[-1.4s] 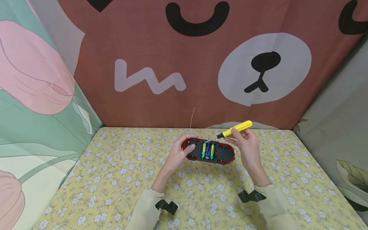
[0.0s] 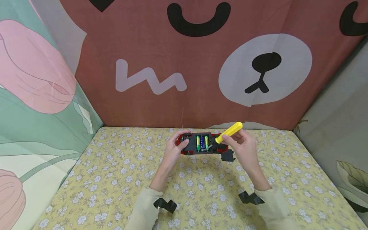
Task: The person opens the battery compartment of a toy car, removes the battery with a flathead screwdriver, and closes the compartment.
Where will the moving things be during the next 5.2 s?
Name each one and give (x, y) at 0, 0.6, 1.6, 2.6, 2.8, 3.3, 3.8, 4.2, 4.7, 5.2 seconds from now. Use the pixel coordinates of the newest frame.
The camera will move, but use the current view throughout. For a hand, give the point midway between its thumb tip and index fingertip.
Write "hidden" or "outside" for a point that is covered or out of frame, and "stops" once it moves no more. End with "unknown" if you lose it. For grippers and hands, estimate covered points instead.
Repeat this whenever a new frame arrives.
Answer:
red toy car: (202, 143) (201, 143) (201, 142) (203, 144) (203, 145) (204, 146) (205, 147) (206, 148) stops
yellow-handled screwdriver: (225, 134) (218, 146) (215, 167) (225, 142) (225, 142) (227, 138) (228, 138) (230, 134) (232, 133) (235, 132)
green and yellow battery: (198, 143) (198, 143) (197, 141) (199, 144) (200, 145) (200, 145) (201, 146) stops
right hand: (225, 134) (215, 148) (215, 168) (221, 144) (221, 143) (223, 140) (225, 140) (230, 135) (233, 133) (237, 129)

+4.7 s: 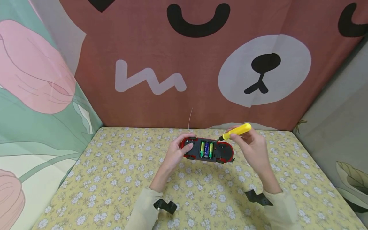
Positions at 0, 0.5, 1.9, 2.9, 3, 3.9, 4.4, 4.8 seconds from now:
yellow-handled screwdriver: (231, 134) (234, 132) (242, 132) (251, 137) (251, 138) (251, 146) (250, 151) (250, 153)
right hand: (232, 133) (236, 130) (247, 124) (255, 128) (255, 129) (252, 136) (252, 142) (253, 146)

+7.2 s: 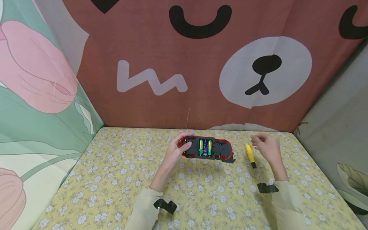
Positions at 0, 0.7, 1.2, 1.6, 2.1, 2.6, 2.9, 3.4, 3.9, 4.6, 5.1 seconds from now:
right hand: (254, 137) (242, 132) (220, 131) (207, 136) (201, 142) (200, 144) (200, 144) (201, 144) stops

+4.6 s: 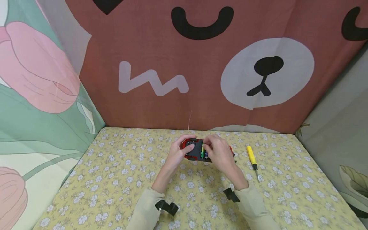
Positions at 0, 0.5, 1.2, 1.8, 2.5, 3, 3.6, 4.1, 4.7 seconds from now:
green and yellow battery: (203, 151) (203, 151) (203, 150) (202, 149) (202, 148) (208, 144) (219, 141) (225, 138) (230, 136)
right hand: (204, 145) (205, 145) (205, 145) (203, 145) (203, 144) (209, 138) (220, 133) (227, 130) (232, 129)

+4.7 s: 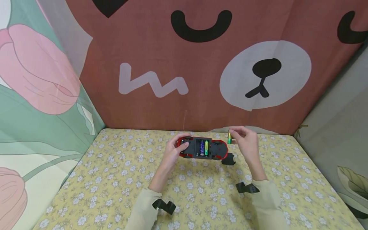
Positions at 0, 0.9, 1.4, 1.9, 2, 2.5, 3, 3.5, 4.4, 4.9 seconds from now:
red toy car: (202, 148) (199, 147) (197, 146) stops
green and yellow battery: (229, 137) (230, 140) (227, 145) (222, 151) (222, 152) (221, 155) (220, 159) (219, 161) (222, 163) (222, 163)
left hand: (191, 139) (189, 138) (186, 138) stops
right hand: (231, 130) (232, 133) (229, 138) (224, 145) (224, 145) (222, 149) (221, 152) (221, 155) (223, 158) (224, 157)

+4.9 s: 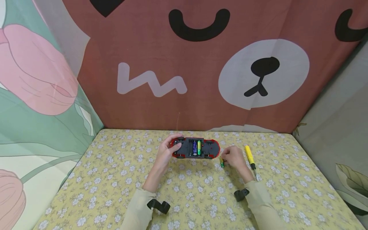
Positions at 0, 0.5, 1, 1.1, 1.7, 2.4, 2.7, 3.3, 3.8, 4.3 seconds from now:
right hand: (224, 156) (230, 141) (230, 134) (228, 134) (217, 135) (203, 141) (199, 144) (195, 150) (194, 152) (195, 153)

